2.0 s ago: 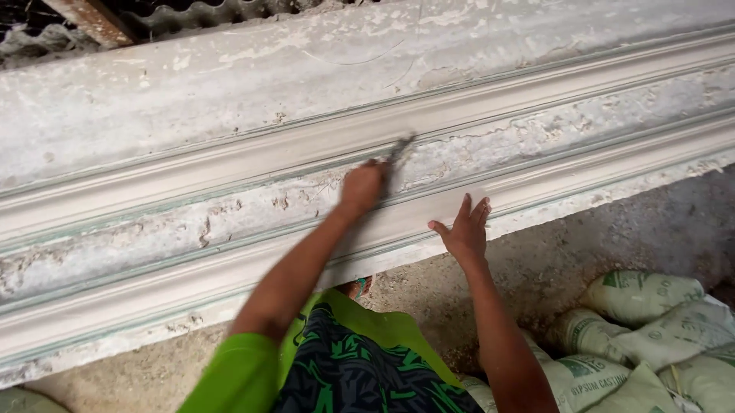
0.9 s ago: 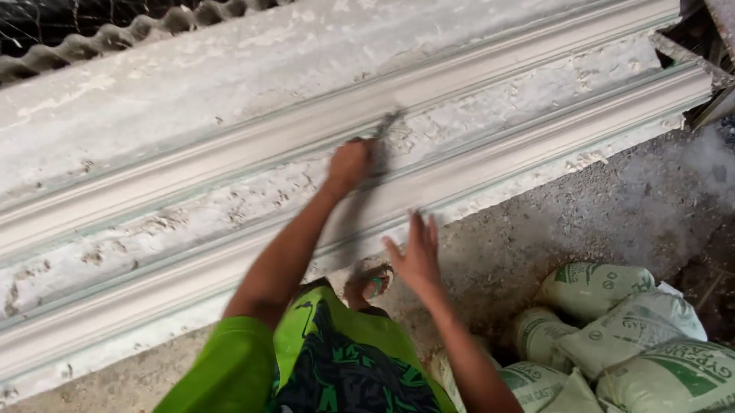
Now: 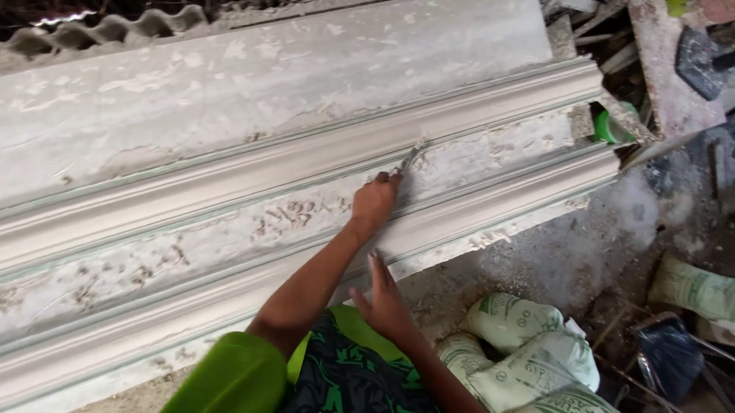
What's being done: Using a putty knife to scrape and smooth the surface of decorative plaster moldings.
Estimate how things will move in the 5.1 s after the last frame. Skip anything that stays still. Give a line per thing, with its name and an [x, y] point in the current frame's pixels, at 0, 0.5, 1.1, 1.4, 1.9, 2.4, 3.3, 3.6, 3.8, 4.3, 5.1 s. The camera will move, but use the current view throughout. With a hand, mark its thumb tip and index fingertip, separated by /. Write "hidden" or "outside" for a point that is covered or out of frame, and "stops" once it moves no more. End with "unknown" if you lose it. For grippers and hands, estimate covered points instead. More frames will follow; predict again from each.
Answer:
putty knife with purple handle: [404, 164] [369, 172] [507, 135] [469, 144] [576, 113] [603, 105] [565, 35] [561, 30] [611, 2] [545, 24] outside
left hand: [392, 190]/[399, 179] [352, 200]/[361, 188] [493, 157]/[498, 149] [460, 165]/[468, 153] [563, 140]/[563, 136] [598, 125]/[601, 118] [543, 49]/[559, 34] [546, 16]/[547, 25] [604, 5]/[601, 12] [537, 38]/[534, 8] outside
right hand: [351, 289]/[369, 254] [507, 222]/[518, 210] [611, 135]/[613, 124] [609, 132]/[611, 122] [611, 133]/[610, 124] [608, 141]/[615, 127] [602, 144]/[602, 136] [609, 142]/[605, 133] [611, 138]/[606, 130] [601, 145]/[599, 136] [445, 238]/[438, 234]

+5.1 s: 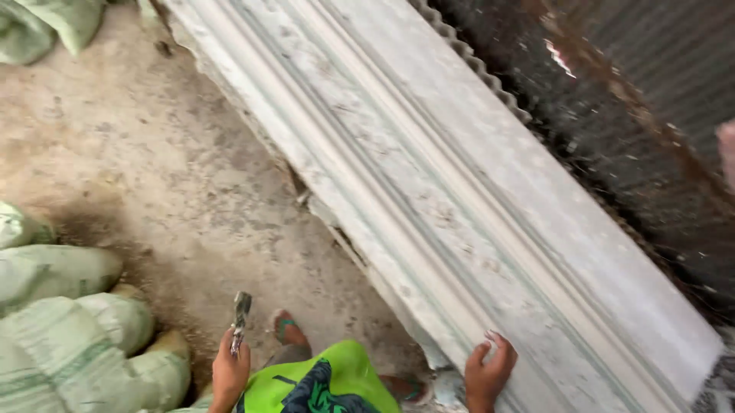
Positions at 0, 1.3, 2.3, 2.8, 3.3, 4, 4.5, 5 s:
putty knife with purple handle: [240, 319] outside outside outside outside outside outside outside
left hand: [245, 343]/[233, 327] outside outside outside outside outside outside outside
right hand: [489, 345]/[490, 336] outside outside outside outside outside outside/[294, 12] outside

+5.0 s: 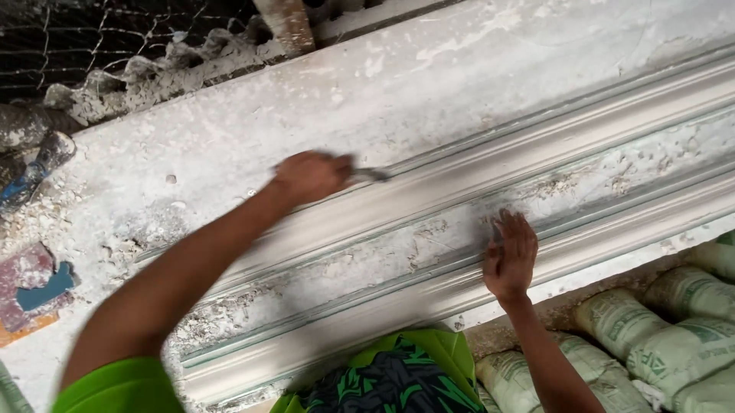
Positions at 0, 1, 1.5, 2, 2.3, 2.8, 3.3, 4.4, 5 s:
putty knife with purple handle: [356, 173] [663, 71] outside outside outside outside outside outside [625, 411]
left hand: [351, 183]/[350, 171] [668, 82]/[640, 72] outside outside outside outside outside outside outside/[619, 390]
right hand: [494, 245]/[494, 222] outside outside outside outside outside outside outside [597, 378]/[610, 347]

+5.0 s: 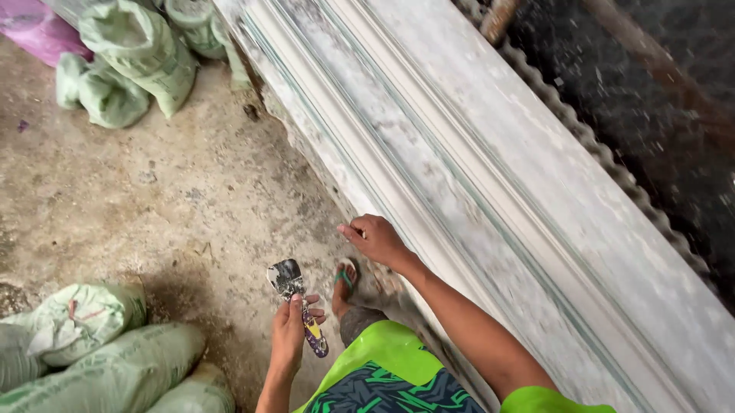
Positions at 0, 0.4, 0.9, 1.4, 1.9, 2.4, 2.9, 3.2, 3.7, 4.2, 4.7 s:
putty knife with purple handle: [297, 302] [303, 118] [388, 39] [401, 23] outside outside outside outside outside outside [400, 30]
left hand: [295, 295]/[314, 299] [302, 118]/[315, 138] [366, 12]/[374, 3] [391, 38]/[393, 38] outside outside outside outside outside outside [405, 30]/[391, 33]
right hand: [341, 228]/[368, 237] [313, 138]/[308, 113] [385, 45]/[393, 45] [401, 22]/[407, 28] outside outside outside outside outside [396, 65]/[401, 57] [417, 143]/[427, 145]

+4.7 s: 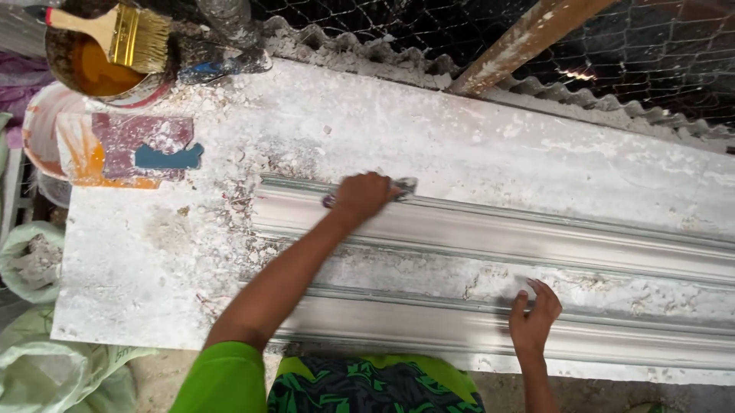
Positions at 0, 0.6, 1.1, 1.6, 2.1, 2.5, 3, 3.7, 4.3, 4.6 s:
putty knife with purple handle: [388, 188] [328, 181] [395, 203] [486, 221] [355, 186] [518, 215] [406, 190] [537, 221] [631, 247] [509, 211]
left hand: [400, 191]/[377, 195] [343, 182]/[316, 190] [402, 208]/[412, 207] [484, 226]/[491, 226] [360, 189]/[346, 190] [522, 219]/[517, 220] [416, 197]/[388, 192] [541, 231]/[539, 224] [634, 248]/[634, 240] [511, 219]/[496, 216]
right hand: [524, 294]/[528, 282] [531, 296]/[539, 283] [550, 304]/[555, 293] [551, 304]/[554, 294] [545, 304]/[549, 295] [550, 305]/[552, 297] [546, 306]/[553, 294] [689, 325]/[705, 315] [684, 326]/[692, 318] [683, 325]/[692, 318]

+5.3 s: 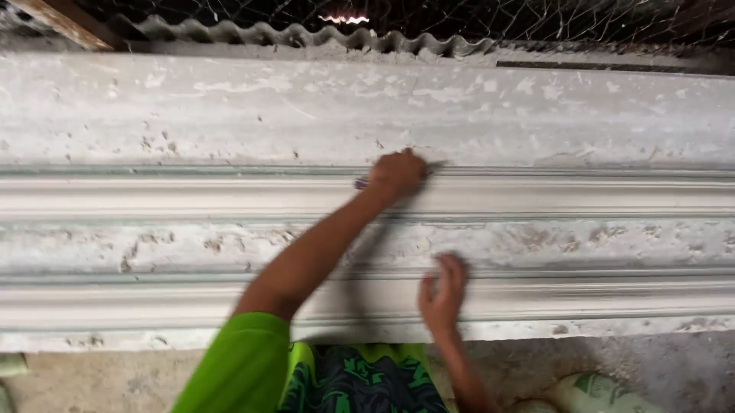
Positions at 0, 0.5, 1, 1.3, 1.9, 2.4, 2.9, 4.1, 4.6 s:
putty knife with purple handle: [408, 173] [215, 164] [405, 169] [250, 167] [552, 168] [333, 181] [557, 187] [658, 186] [491, 167]
left hand: [419, 173]/[416, 178] [236, 159]/[204, 167] [417, 170]/[408, 175] [259, 168]/[237, 180] [556, 172]/[550, 172] [330, 189]/[350, 174] [560, 186]/[562, 187] [661, 190]/[657, 178] [509, 169]/[472, 180]
right hand: [430, 274]/[435, 258] [520, 260]/[523, 249] [519, 267]/[524, 254] [519, 268]/[526, 258] [525, 278]/[524, 263] [639, 269]/[641, 257] [628, 269]/[633, 257] [656, 278]/[662, 264] outside

